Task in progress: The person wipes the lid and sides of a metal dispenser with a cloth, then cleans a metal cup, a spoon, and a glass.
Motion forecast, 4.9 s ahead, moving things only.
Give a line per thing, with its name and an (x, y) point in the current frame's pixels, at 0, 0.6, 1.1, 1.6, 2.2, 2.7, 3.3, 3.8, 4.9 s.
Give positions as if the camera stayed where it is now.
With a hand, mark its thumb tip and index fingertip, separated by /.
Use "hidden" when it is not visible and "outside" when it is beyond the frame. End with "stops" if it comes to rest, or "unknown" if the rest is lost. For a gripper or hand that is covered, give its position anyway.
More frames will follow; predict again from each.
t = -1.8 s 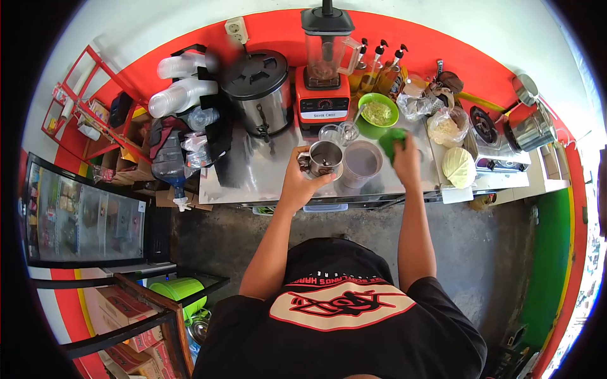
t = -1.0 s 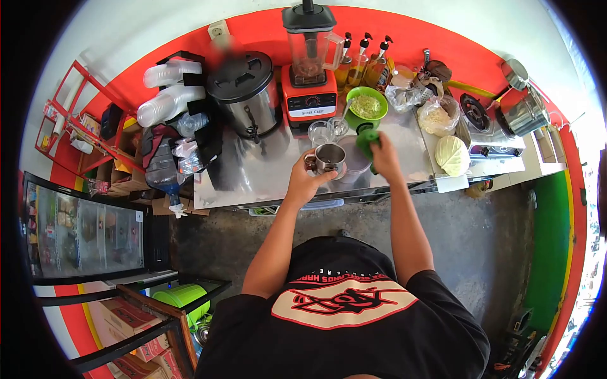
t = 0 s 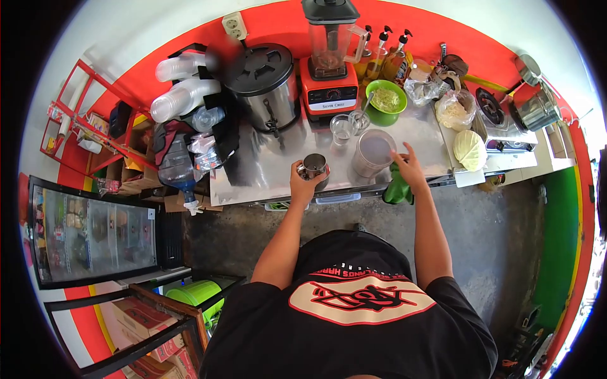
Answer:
green and black cloth: (397, 188) (359, 201) (321, 191) (316, 189) (339, 184) (379, 147) (380, 128) (403, 123) (432, 152)
metal cup with handle: (314, 167) (299, 163) (277, 146) (289, 138) stops
translucent plastic container: (374, 153) (337, 163) (307, 148) (305, 146) stops
metal spoon: (364, 108) (364, 108) (364, 108) (364, 108) (364, 108) (364, 108) (368, 109) (386, 134) (436, 131)
left hand: (325, 172)/(304, 158) (310, 173)/(291, 156) (289, 156)/(269, 139) (300, 148)/(281, 130) (305, 175)/(299, 168) (365, 138)/(365, 131) (357, 129)/(355, 125) (375, 117)/(382, 119) (414, 143)/(419, 142)
right hand: (395, 147)/(405, 143) (348, 164)/(354, 159) (313, 148)/(315, 147) (314, 140)/(310, 146) (344, 151)/(344, 150) (374, 114)/(378, 112) (370, 101)/(370, 105) (393, 136)/(384, 127) (420, 157)/(425, 138)

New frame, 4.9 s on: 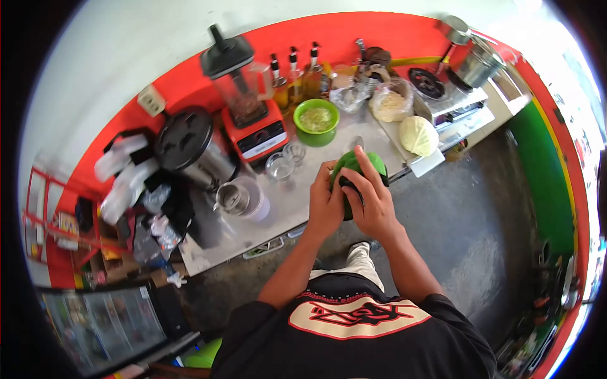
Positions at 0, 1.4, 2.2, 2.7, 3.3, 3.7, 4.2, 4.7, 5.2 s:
green and black cloth: (358, 175) (413, 168) (360, 185) (339, 177) (324, 223) (321, 219) (349, 197) (348, 183) (363, 175)
metal spoon: (358, 150) (428, 158) (393, 155) (364, 154) (299, 203) (285, 210) (317, 191) (325, 182) (346, 170)
left hand: (341, 169)/(348, 164) (407, 175)/(412, 178) (351, 189)/(352, 202) (336, 187)/(340, 195) (299, 204)/(293, 211) (263, 206)/(261, 210) (300, 194)/(298, 192) (312, 184)/(307, 180) (303, 157)/(286, 137)
right hand: (349, 184)/(345, 165) (421, 167)/(430, 138) (370, 170)/(367, 155) (349, 176)/(340, 154) (323, 212)/(313, 211) (320, 209)/(312, 210) (348, 189)/(338, 184) (348, 175)/(344, 168) (363, 155)/(358, 154)

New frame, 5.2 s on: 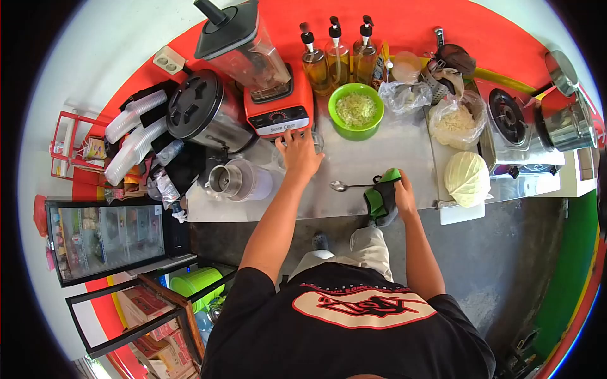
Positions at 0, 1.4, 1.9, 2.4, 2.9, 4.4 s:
green and black cloth: (382, 196) (406, 199) (392, 205) (267, 240) (255, 229) (234, 234)
small clear glass: (314, 143) (356, 182) (340, 194) (266, 227) (250, 218) (241, 225)
left hand: (319, 153)/(307, 125) (360, 195)/(360, 166) (346, 209)/(339, 166) (280, 236)/(263, 200) (233, 204)/(257, 196) (216, 206)/(232, 213)
right hand: (393, 174)/(388, 169) (439, 190)/(426, 178) (440, 202)/(416, 183) (276, 248)/(262, 219) (270, 249)/(242, 232) (244, 255)/(239, 228)

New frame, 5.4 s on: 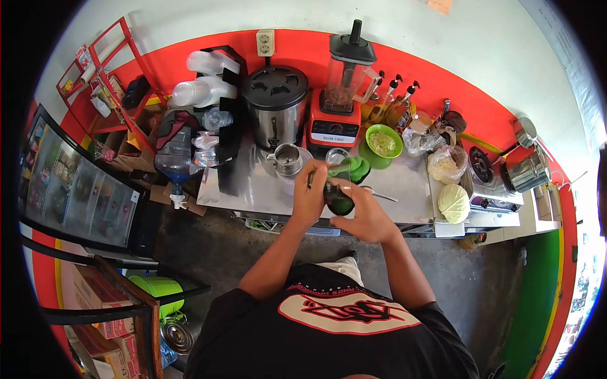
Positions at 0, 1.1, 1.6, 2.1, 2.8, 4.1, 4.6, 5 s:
green and black cloth: (345, 182) (368, 158) (340, 173) (335, 207) (347, 234) (387, 216) (386, 192) (371, 196)
metal spoon: (378, 194) (378, 194) (378, 194) (378, 194) (378, 194) (372, 193) (364, 181) (356, 188)
small clear glass: (334, 189) (333, 184) (321, 169) (340, 191) (350, 200) (349, 189) stops
left hand: (324, 163)/(331, 167) (342, 200)/(338, 160) (338, 179)/(314, 166) (345, 209)/(327, 193) (353, 212)/(351, 206) (349, 199)/(342, 178) (349, 197)/(344, 173) (352, 199)/(348, 175)
right hand: (333, 215)/(329, 184) (412, 153)/(393, 143) (340, 163)/(344, 139) (353, 172)/(333, 177) (366, 195)/(352, 206) (375, 196)/(374, 191) (373, 182)/(371, 179) (363, 189)/(355, 181)

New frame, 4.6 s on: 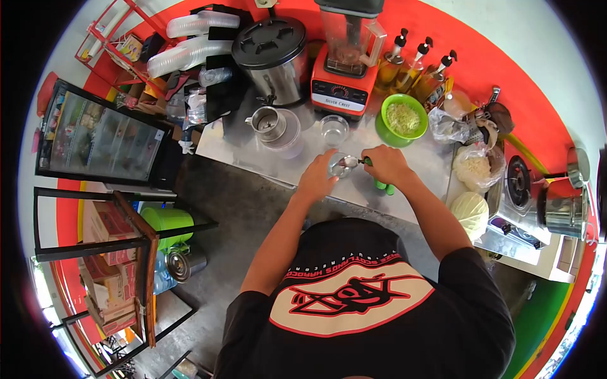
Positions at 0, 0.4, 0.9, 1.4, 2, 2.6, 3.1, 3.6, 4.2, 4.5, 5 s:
green and black cloth: (381, 182) (362, 181) (392, 154) (378, 151) (369, 143) (364, 143) (371, 144) (370, 161) (329, 173) (297, 171) (265, 161)
metal spoon: (358, 161) (346, 169) (357, 158) (339, 156) (339, 152) (335, 154) (335, 154) (339, 155) (307, 160) (256, 156) (226, 132)
small clear glass: (340, 166) (340, 170) (340, 167) (325, 166) (324, 165) (325, 164) (325, 164) (326, 163) (291, 166) (244, 166) (218, 144)
left hand: (336, 175)/(335, 148) (340, 178)/(342, 150) (346, 178)/(339, 151) (334, 179)/(322, 153) (334, 180)/(324, 153) (334, 180)/(326, 151) (333, 179)/(326, 150) (331, 177)/(327, 148) (297, 179)/(297, 147) (254, 177)/(249, 149) (229, 149)/(217, 130)
right hand: (368, 166)/(367, 161) (352, 171)/(347, 158) (400, 138)/(399, 132) (362, 158)/(365, 137) (354, 159)/(351, 145) (340, 156)/(345, 140) (349, 153)/(358, 136) (360, 173)/(356, 161) (323, 171)/(322, 162) (288, 174)/(288, 163) (260, 181)/(257, 161)

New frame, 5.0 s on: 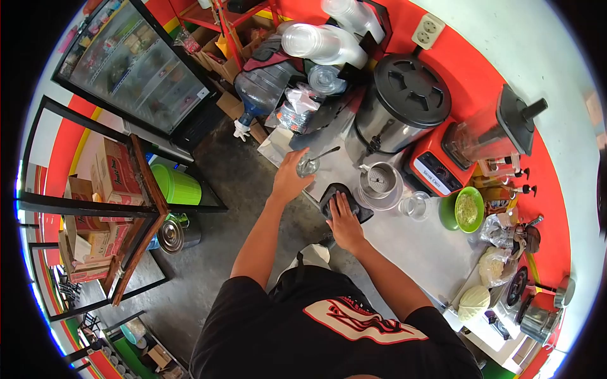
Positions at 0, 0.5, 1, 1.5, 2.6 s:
green and black cloth: (343, 203) (330, 171) (343, 203) (389, 233) (396, 232)
metal cup with handle: (379, 179) (379, 179) (379, 179) (379, 179) (357, 169)
translucent plastic container: (379, 189) (379, 189) (379, 189) (379, 189) (360, 180)
left hand: (313, 174)/(308, 146) (314, 168)/(307, 140) (317, 171)/(306, 138) (362, 210)/(353, 175) (364, 202)/(342, 160)
right hand: (328, 218)/(332, 196) (314, 177)/(326, 158) (337, 216)/(331, 203) (378, 235)/(378, 228) (404, 210)/(422, 196)

